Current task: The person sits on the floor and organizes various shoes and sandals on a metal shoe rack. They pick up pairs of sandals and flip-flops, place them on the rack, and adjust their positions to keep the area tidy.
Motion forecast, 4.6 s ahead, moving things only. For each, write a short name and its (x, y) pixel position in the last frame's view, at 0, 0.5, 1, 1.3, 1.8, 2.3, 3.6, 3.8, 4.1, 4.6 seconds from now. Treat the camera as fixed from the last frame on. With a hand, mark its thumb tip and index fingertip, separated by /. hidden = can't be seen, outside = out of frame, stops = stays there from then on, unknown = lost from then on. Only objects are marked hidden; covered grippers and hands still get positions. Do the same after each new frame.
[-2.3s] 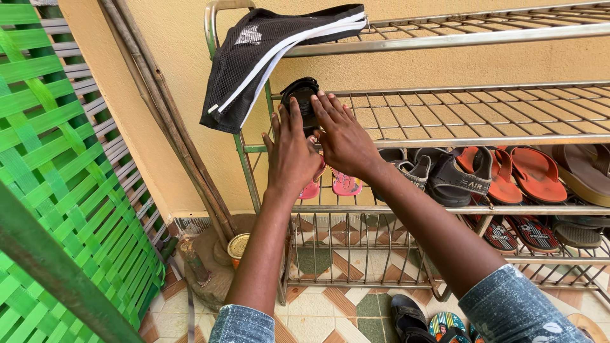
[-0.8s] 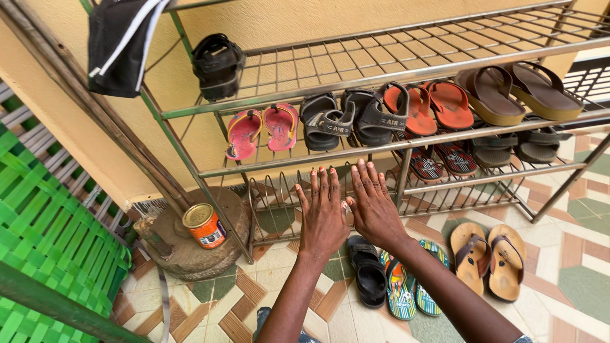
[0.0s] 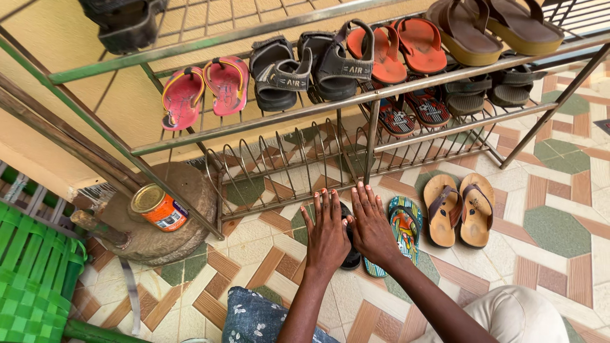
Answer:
black strap sandal: (349, 240) (349, 240) (349, 240) (349, 240) (329, 224) (332, 230) (334, 217) (331, 211) (326, 199) (296, 158)
left hand: (344, 220)/(331, 193) (348, 239)/(335, 213) (346, 253)/(337, 233) (348, 272)/(338, 242) (348, 268)/(337, 247) (346, 274)/(339, 249) (346, 266)/(340, 248) (343, 262)/(340, 245) (341, 256)/(335, 241) (322, 231)/(315, 211)
right hand: (349, 218)/(355, 189) (351, 236)/(357, 212) (352, 255)/(353, 238) (354, 271)/(355, 243) (352, 266)/(357, 245) (352, 271)/(358, 247) (358, 267)/(358, 237) (355, 263)/(356, 233) (354, 256)/(353, 225) (341, 228)/(336, 194)

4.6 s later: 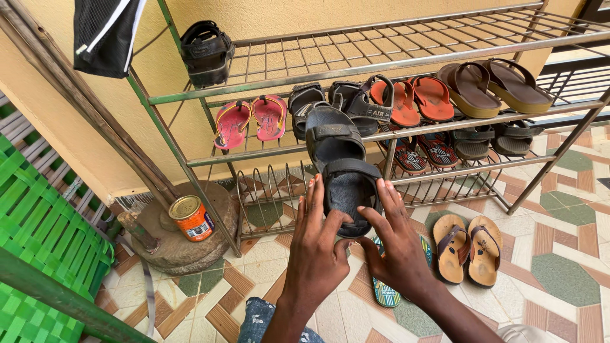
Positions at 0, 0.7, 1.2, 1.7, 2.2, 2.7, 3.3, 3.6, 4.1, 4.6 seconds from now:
black strap sandal: (341, 170) (300, 96) (276, 67) (269, 53) (266, 52) (263, 48) (261, 54) stops
left hand: (347, 240)/(344, 220) (306, 171)/(311, 132) (280, 121)/(282, 75) (270, 92)/(268, 57) (263, 94)/(264, 56) (265, 84)/(256, 42) (273, 94)/(252, 55) (276, 109)/(255, 74) (306, 142)/(288, 105) (347, 176)/(326, 143)
right hand: (362, 241)/(362, 209) (329, 165)/(324, 129) (298, 120)/(291, 78) (280, 94)/(281, 61) (276, 86)/(277, 59) (276, 86)/(271, 43) (277, 89)/(279, 50) (284, 104)/(287, 67) (315, 138)/(319, 102) (352, 175)/(358, 141)

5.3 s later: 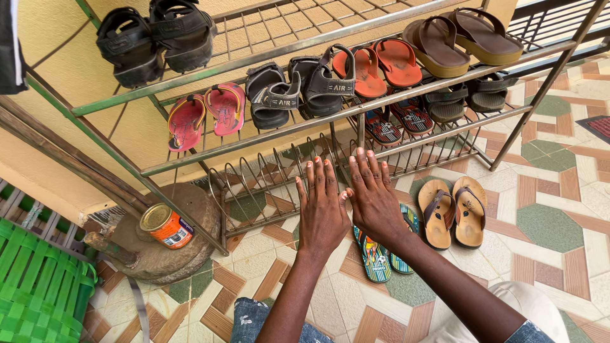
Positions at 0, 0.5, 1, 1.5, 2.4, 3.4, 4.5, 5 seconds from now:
teal patterned flip-flop: (373, 252) (373, 252) (373, 252) (373, 252) (373, 252) (367, 228) (372, 231) (376, 218)
left hand: (344, 191)/(325, 162) (363, 212)/(346, 185) (375, 232)/(360, 209) (378, 253)/(363, 231) (370, 271)/(359, 246) (372, 279)/(360, 246) (374, 281)/(363, 245) (376, 272)/(365, 230)
right hand: (350, 191)/(353, 158) (366, 215)/(371, 184) (379, 233)/(386, 208) (381, 253)/(389, 231) (374, 274)/(380, 249) (375, 279)/(377, 246) (381, 282)/(384, 245) (382, 272)/(389, 232)

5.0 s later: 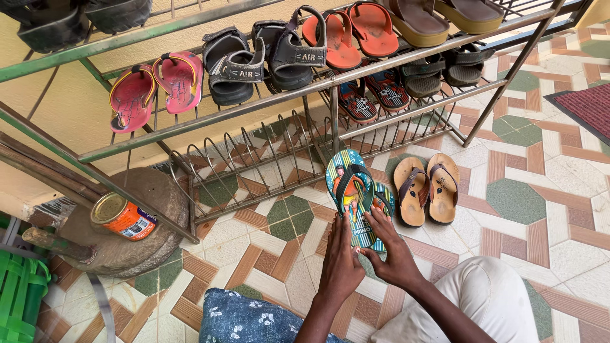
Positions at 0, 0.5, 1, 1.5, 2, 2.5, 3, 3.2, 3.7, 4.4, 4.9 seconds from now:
teal patterned flip-flop: (353, 197) (353, 179) (340, 148) (310, 105) (253, 44) outside outside outside outside outside outside
left hand: (354, 253)/(342, 211) (354, 241)/(341, 196) (343, 219)/(328, 172) (322, 191)/(300, 137) (280, 152)/(255, 84) (240, 81)/(213, 14) (221, 37)/outside (217, 24)/outside (214, 24)/outside (217, 35)/(200, 15) (221, 40)/(193, 5)
right hand: (360, 253)/(366, 212) (362, 239)/(367, 197) (350, 220)/(359, 170) (329, 192)/(337, 134) (296, 149)/(290, 82) (258, 82)/(243, 22) (224, 34)/outside (213, 23)/outside (212, 24)/outside (218, 32)/(220, 12) (228, 30)/outside

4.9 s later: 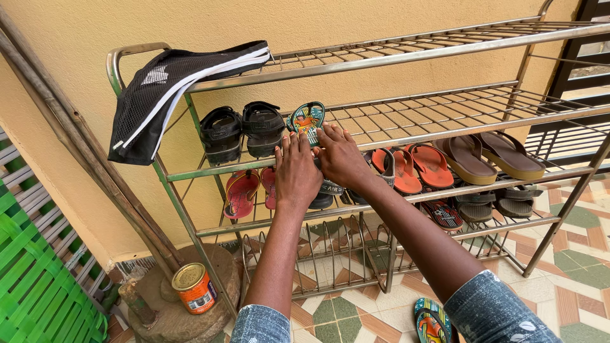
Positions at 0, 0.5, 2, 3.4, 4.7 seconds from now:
left hand: (311, 157)/(298, 134) (333, 181)/(314, 154) (390, 285)/(376, 255) (423, 341)/(409, 314) outside/(410, 325)
right hand: (317, 150)/(320, 129) (337, 180)/(342, 148) (396, 281)/(401, 252) (426, 338)/(432, 312) outside/(428, 326)

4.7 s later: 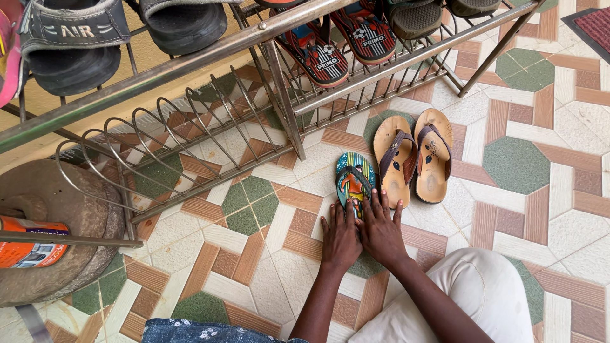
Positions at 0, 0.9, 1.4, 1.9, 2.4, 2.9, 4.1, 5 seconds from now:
teal patterned flip-flop: (356, 188) (349, 194) (349, 195) (348, 195) (345, 184) (330, 171) (241, 20) outside
left hand: (359, 227)/(347, 201) (358, 248)/(340, 199) (360, 252)/(336, 203) (362, 265)/(333, 208) (359, 276)/(323, 210) (346, 286)/(296, 208) (244, 247)/(64, 73) outside
right hand: (358, 222)/(366, 197) (360, 228)/(358, 191) (354, 235)/(358, 197) (355, 245)/(359, 204) (352, 255)/(355, 206) (334, 263)/(340, 204) (211, 215)/(160, 90) outside

